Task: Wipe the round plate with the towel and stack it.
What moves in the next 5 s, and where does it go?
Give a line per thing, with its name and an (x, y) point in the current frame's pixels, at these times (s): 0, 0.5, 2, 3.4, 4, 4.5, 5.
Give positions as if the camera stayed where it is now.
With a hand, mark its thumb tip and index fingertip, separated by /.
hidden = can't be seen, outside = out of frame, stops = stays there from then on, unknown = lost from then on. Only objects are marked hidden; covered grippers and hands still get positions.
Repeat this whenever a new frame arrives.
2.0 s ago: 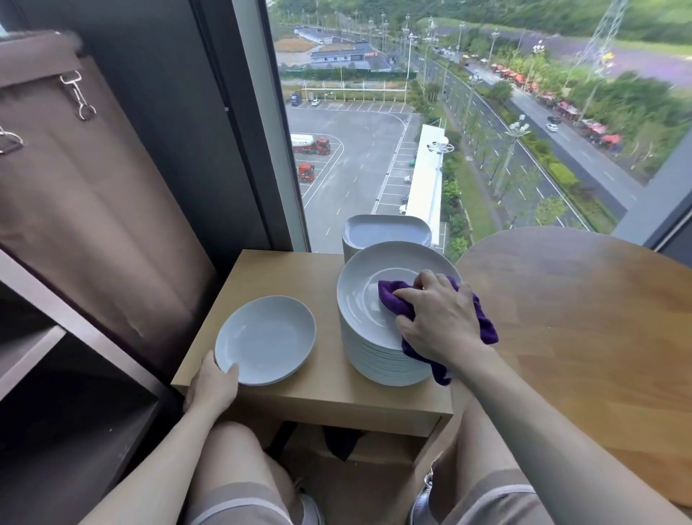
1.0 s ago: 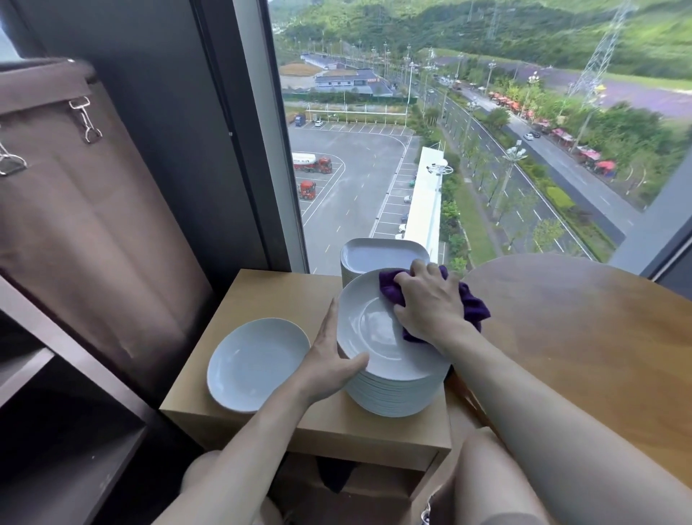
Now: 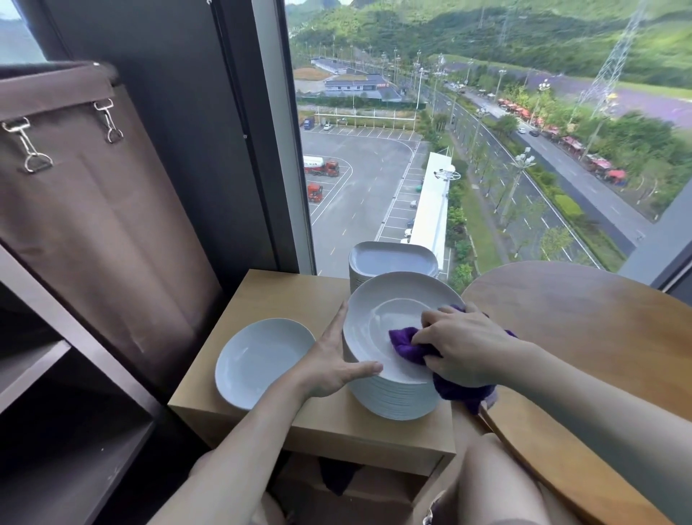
purple towel: (432, 357) (446, 308) (434, 336) (414, 316) (425, 371) (407, 349) (450, 338)
right hand: (422, 351)/(423, 354) (385, 296)/(388, 285) (377, 357)/(375, 359) (379, 322)/(375, 298) (409, 359)/(420, 359) (364, 335)/(358, 325) (418, 313)/(430, 310)

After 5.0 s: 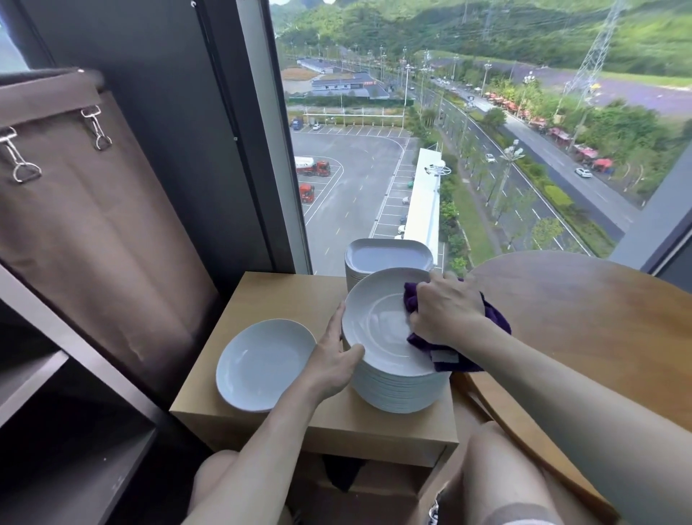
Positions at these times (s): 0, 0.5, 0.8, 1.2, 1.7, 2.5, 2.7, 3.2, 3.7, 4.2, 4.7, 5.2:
purple towel: (449, 330) (420, 369) (420, 366) (416, 362) (397, 345) (387, 358) (385, 359) (386, 357) (438, 335) (436, 316) (415, 335) (459, 307)
round white plate: (401, 323) (404, 322) (404, 323) (398, 319) (283, 302) (260, 357) (261, 358) stops
left hand: (360, 345)/(345, 299) (356, 333)/(344, 313) (351, 332)/(348, 305) (336, 324)/(338, 298) (234, 335)/(227, 317) (225, 391)/(214, 372) (224, 393)/(218, 374) (257, 361)/(236, 351) (355, 340)/(350, 291) (353, 356)/(351, 304) (356, 359)/(346, 305) (357, 346)/(351, 297)
right hand: (415, 307)/(427, 304) (405, 337)/(417, 340) (409, 337)/(418, 334) (407, 332)/(414, 329) (388, 310)/(393, 304) (376, 325)/(382, 324) (373, 326)/(380, 329) (372, 323)/(380, 330) (429, 292)/(440, 292) (385, 295)/(395, 283) (369, 358)/(365, 345) (426, 310)/(434, 304)

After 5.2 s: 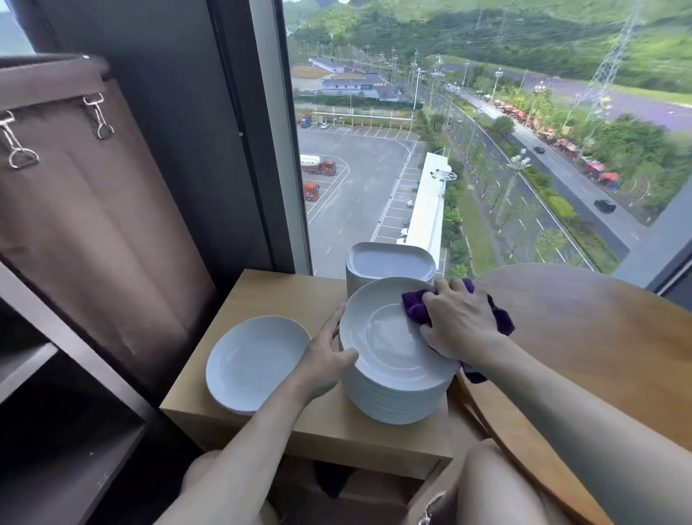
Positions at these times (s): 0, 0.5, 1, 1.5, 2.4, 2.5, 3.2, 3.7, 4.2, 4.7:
purple towel: (460, 319) (418, 337) (424, 376) (457, 344) (444, 365) (454, 347) (409, 347) (449, 347) (442, 314) (426, 352)
left hand: (354, 354)/(350, 303) (351, 353)/(357, 305) (346, 344)/(349, 304) (351, 339)/(351, 297) (353, 341)/(355, 301) (355, 341)/(353, 300) (345, 342)/(346, 308) stops
right hand: (425, 321)/(434, 314) (356, 337)/(351, 317) (396, 374)/(396, 372) (417, 315)/(426, 309) (408, 337)/(422, 338) (416, 320)/(431, 316) (351, 330)/(362, 331) (413, 326)/(424, 327) (386, 314)/(394, 307) (394, 364)/(400, 345)

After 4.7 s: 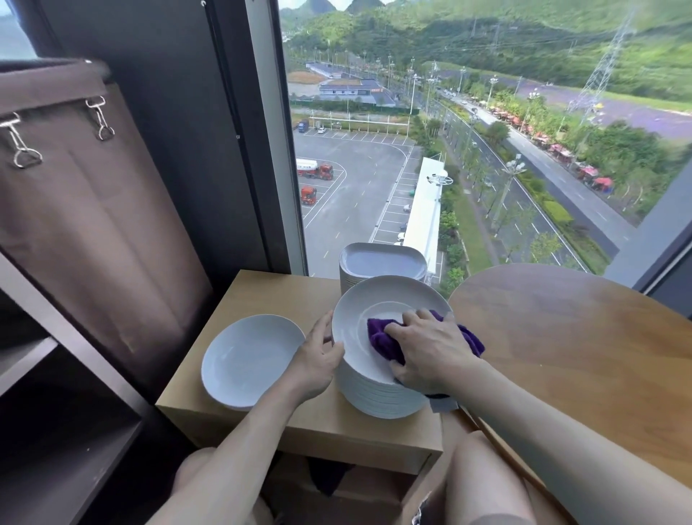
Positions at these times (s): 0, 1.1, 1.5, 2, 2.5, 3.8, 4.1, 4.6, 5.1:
purple towel: (416, 346) (418, 322) (398, 327) (384, 338) (387, 345) (438, 332) (415, 321) (400, 356) (441, 340)
round white plate: (394, 329) (370, 330) (284, 312) (249, 344) (255, 354) stops
left hand: (342, 339)/(341, 307) (311, 329)/(316, 308) (224, 331)/(228, 311) (204, 374)/(200, 355) (206, 382)/(205, 365) (352, 346)/(339, 302) (354, 343)/(342, 306) (335, 336)/(337, 310) (339, 336)/(344, 307)
right hand: (385, 358)/(392, 340) (411, 328)/(415, 305) (390, 331)/(396, 307) (373, 340)/(381, 320) (372, 348)/(378, 333) (403, 310)/(415, 301) (359, 316)/(363, 297) (367, 366)/(364, 356) (414, 314)/(423, 313)

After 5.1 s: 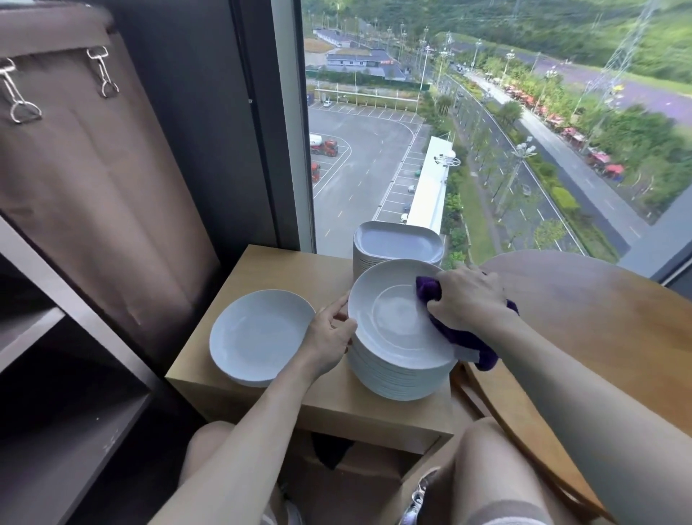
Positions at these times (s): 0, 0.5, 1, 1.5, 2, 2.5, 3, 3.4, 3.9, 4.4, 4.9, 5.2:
purple towel: (460, 325) (410, 324) (436, 365) (460, 306) (410, 319) (466, 362) (449, 295) (420, 326) (467, 321) (443, 298) (431, 342) (468, 355)
right hand: (433, 298)/(442, 297) (357, 315)/(360, 299) (402, 357)/(406, 350) (422, 297)/(436, 287) (357, 313)/(364, 302) (423, 338)/(440, 344) (393, 288)/(405, 275) (363, 325)/(375, 317) (425, 301)/(440, 301) (379, 296)/(385, 285) (390, 347)/(396, 352) (427, 330)/(432, 336)

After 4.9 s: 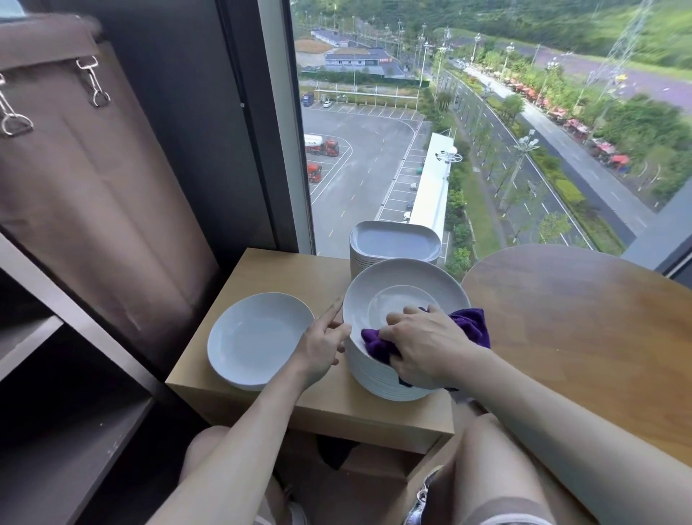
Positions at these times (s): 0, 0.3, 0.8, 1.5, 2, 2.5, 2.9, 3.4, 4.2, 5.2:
purple towel: (427, 341) (465, 354) (459, 320) (450, 322) (419, 328) (413, 341) (410, 342) (416, 348) (435, 337) (431, 372)
round white plate: (407, 315) (405, 315) (402, 311) (374, 304) (274, 299) (259, 330) stops
left hand: (349, 323)/(352, 292) (350, 322)/(352, 289) (358, 310)/(344, 282) (317, 310)/(321, 286) (220, 326)/(222, 303) (216, 357)/(210, 332) (219, 359)/(209, 337) (228, 345)/(199, 328) (354, 334)/(347, 290) (351, 333)/(342, 293)
right hand: (386, 348)/(392, 352) (423, 329)/(428, 335) (429, 305)/(439, 308) (443, 306)/(445, 303) (410, 311)/(410, 305) (400, 321)/(404, 323) (399, 324)/(404, 327) (394, 331)/(395, 327) (410, 312)/(425, 310) (398, 343)/(419, 347)

